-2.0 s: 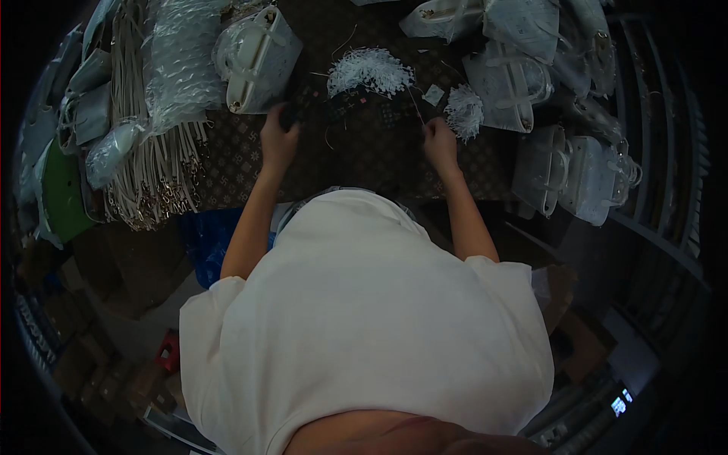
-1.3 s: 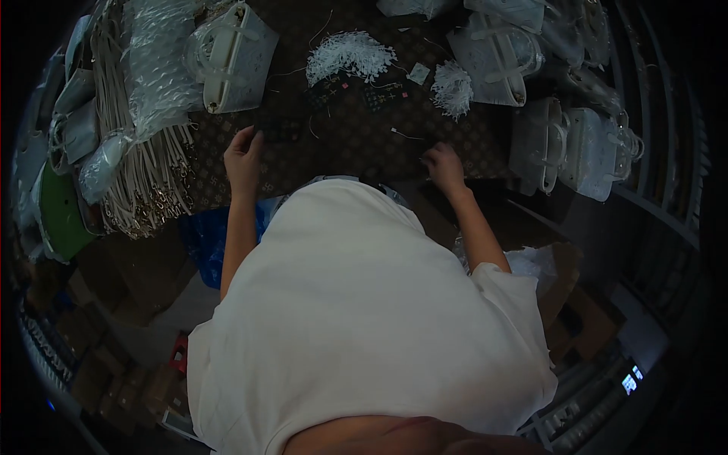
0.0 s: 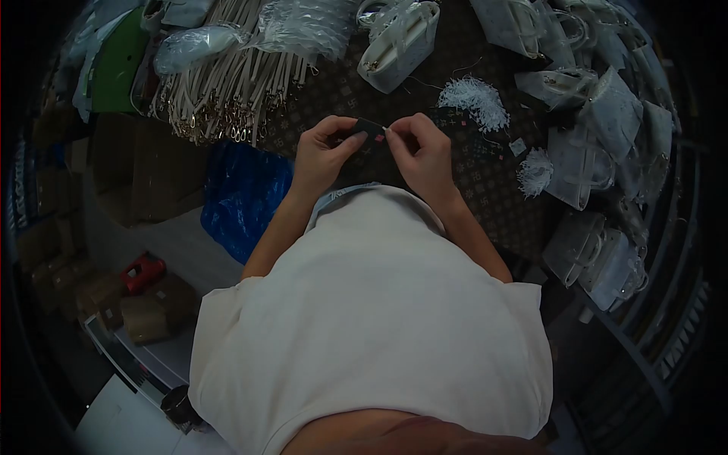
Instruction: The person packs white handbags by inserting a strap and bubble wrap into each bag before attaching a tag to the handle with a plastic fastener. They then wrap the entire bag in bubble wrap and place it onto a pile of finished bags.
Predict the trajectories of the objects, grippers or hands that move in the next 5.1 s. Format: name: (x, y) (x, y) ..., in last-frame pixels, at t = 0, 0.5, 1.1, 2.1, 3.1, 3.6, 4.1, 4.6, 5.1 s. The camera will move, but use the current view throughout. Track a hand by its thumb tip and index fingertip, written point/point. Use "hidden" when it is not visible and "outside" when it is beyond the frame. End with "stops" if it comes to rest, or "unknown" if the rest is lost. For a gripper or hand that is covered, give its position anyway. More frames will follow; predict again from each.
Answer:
black hang tag: (365, 132) (369, 127) (381, 149) (405, 105) (415, 79) (426, 51) hidden hidden hidden
white string fastener: (378, 125) (384, 125) (393, 123) (408, 81) (414, 67) (401, 74) (398, 69) stops
left hand: (363, 141)/(361, 122) (371, 132)/(376, 117) (379, 135)/(386, 121) (384, 91)/(388, 81) (389, 74)/(387, 72) (397, 99)/(396, 102) (394, 78)/(397, 80) (390, 80)/(393, 80) (381, 79)/(392, 81)
right hand: (393, 135)/(395, 132) (391, 132)/(395, 130) (395, 130)/(402, 130) (418, 84)/(414, 85) (428, 79)/(429, 79) (413, 88)/(406, 83) (405, 87)/(407, 85) (407, 85)/(411, 85) (400, 82)/(405, 80)

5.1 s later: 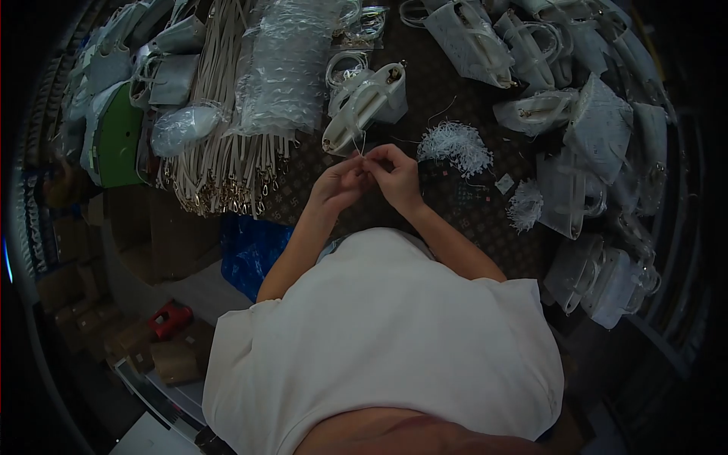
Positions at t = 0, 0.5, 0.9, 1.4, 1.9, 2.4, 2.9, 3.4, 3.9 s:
white handbag: (366, 108) (362, 114) outside outside stops
white handbag: (171, 80) (171, 80) (171, 80) (171, 80) (177, 77) (238, 64) (355, 207) (358, 202) (375, 195)
coiled strap in clear pouch: (346, 67) (346, 67) (346, 67) (346, 67) (346, 67) (352, 78) (429, 79) hidden hidden
left hand: (350, 155)/(362, 155) (327, 180)/(328, 176) (332, 156)/(333, 152) (222, 59)/(209, 61) (171, 84)/(160, 84) (206, 112)/(202, 98) (315, 219)/(328, 203) (338, 230)/(326, 170) (348, 227)/(342, 178)
right hand: (365, 160)/(370, 156) (382, 114)/(385, 110) outside (551, 10)/(555, 14) (381, 70)/(394, 70) (370, 77)/(383, 82) (457, 85)/(455, 81) (366, 209)/(365, 198) (346, 222)/(347, 215)

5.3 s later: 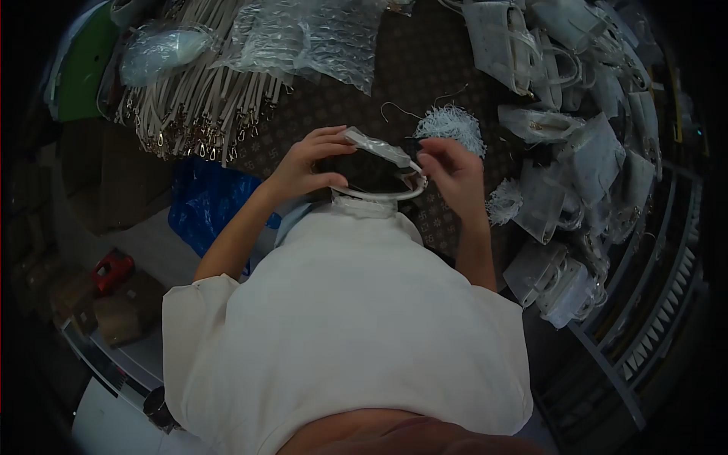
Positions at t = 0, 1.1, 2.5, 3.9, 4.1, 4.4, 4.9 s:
white handbag: (375, 173) (364, 173) (364, 173) (358, 200) (370, 166) (372, 161) (370, 168)
bubble wrap piece: (316, 40) (400, 78) (391, 84) (393, 155) (351, 181) (350, 179) (349, 175)
left hand: (346, 181)/(349, 146) (350, 81)/(345, 83) (359, 75)/(354, 79) (350, 185)/(359, 130) (348, 200)/(350, 128) (336, 204)/(345, 176) (309, 204)/(313, 200)
right hand: (419, 160)/(419, 147) (423, 92)/(426, 87) (366, 89)/(372, 80) (445, 179)/(447, 165) (375, 186)/(367, 178) (356, 151)/(355, 139) (362, 167)/(362, 157)

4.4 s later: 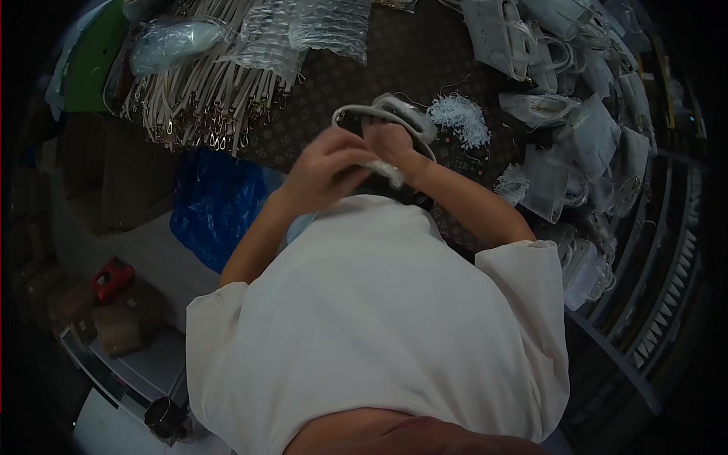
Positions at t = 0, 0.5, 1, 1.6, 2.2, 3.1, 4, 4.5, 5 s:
white handbag: (384, 146) (382, 154) (372, 173) (369, 173) (365, 166) (349, 145) (351, 137) (349, 92) (344, 90)
black hang tag: hidden hidden hidden hidden hidden hidden hidden (428, 135) (443, 146)
left hand: (358, 172)/(370, 140) (326, 182)/(330, 178) (333, 193)/(330, 190) (326, 187)/(330, 181) (317, 175)/(324, 169) (317, 206)/(330, 193) (321, 201)/(333, 187) (310, 144)/(323, 130) (446, 159)/(446, 147)
right hand: (369, 135)/(367, 123) (378, 145)/(377, 137) (345, 174)/(339, 165) (343, 189)/(334, 178) (333, 182)/(336, 178) (382, 120)/(388, 117) (384, 97)/(389, 94) (399, 168)/(407, 168) (418, 199)/(416, 192)

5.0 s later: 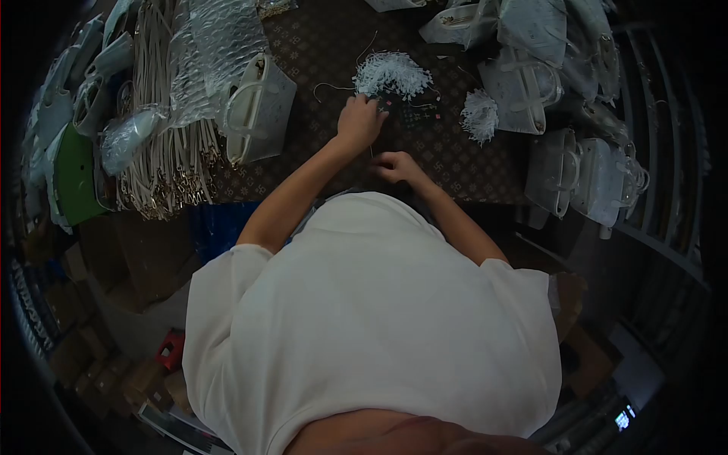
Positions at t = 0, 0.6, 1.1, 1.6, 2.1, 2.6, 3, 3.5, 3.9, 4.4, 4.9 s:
white handbag: (262, 110) (262, 110) (262, 110) (262, 110) (262, 110) (262, 110) (262, 110) (255, 110) (256, 103) (247, 110) (247, 110)
black hang tag: (380, 108) (344, 81) (358, 108) (358, 117) (347, 138) (311, 156) (284, 154) (277, 142) (273, 134) hidden hidden
white string fastener: (372, 155) (427, 91) (384, 87) (370, 97) (352, 128) (313, 150) (273, 153) (267, 144) (262, 138) (258, 132) (254, 139)
left hand: (384, 119)/(379, 109) (345, 83)/(340, 77) (360, 97)/(355, 88) (363, 120)/(365, 102) (342, 141)/(349, 131) (302, 161)/(299, 151) (266, 161)/(262, 155) (235, 137)/(230, 131) (244, 138)/(240, 137) (255, 164)/(253, 163) (259, 152)/(256, 147)
right hand: (373, 171)/(370, 166) (431, 95)/(432, 90) (388, 87)/(389, 88) (380, 105)/(381, 105) (360, 136)/(365, 133) (313, 159)/(321, 143) (283, 162)/(278, 150) (259, 111)/(258, 106) (254, 126)/(251, 122) (279, 117)/(283, 113) (274, 146)/(269, 144)

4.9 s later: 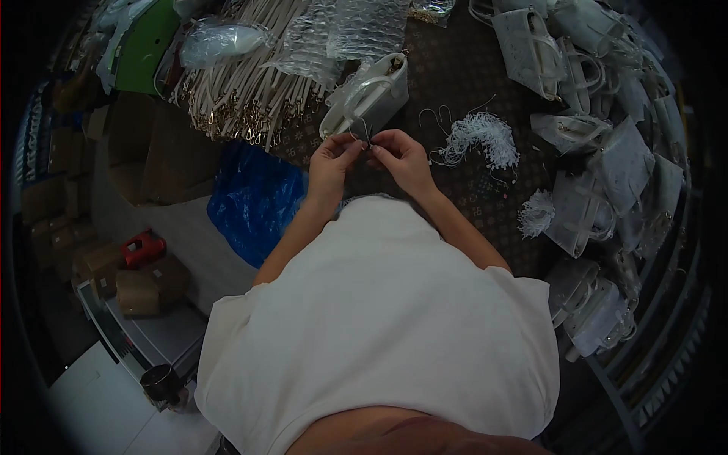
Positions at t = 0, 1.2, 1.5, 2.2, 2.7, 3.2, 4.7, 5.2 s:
white handbag: (366, 98) (366, 98) (366, 98) (366, 97) (422, 65) (661, 98) (650, 104) (650, 104)
white handbag: outside outside outside outside outside outside outside (388, 124)
coiled strap in clear pouch: (431, 9) (431, 9) (431, 9) (431, 9) (431, 9) (431, 9) (432, 8) (511, 65)
left hand: (359, 145)/(357, 138) (359, 138)/(355, 133) (362, 142)/(366, 139) (354, 148)/(363, 148) (338, 150)/(343, 149) (334, 102)/(337, 101) outside (370, 137)/(378, 151)
right hand: (375, 149)/(371, 143) (371, 146)/(373, 142) (375, 145)/(378, 142) (406, 93)/(409, 81) (448, 58)/(459, 53) (674, 120)/(665, 125) (437, 8)/(445, 18) (526, 78)/(522, 83)

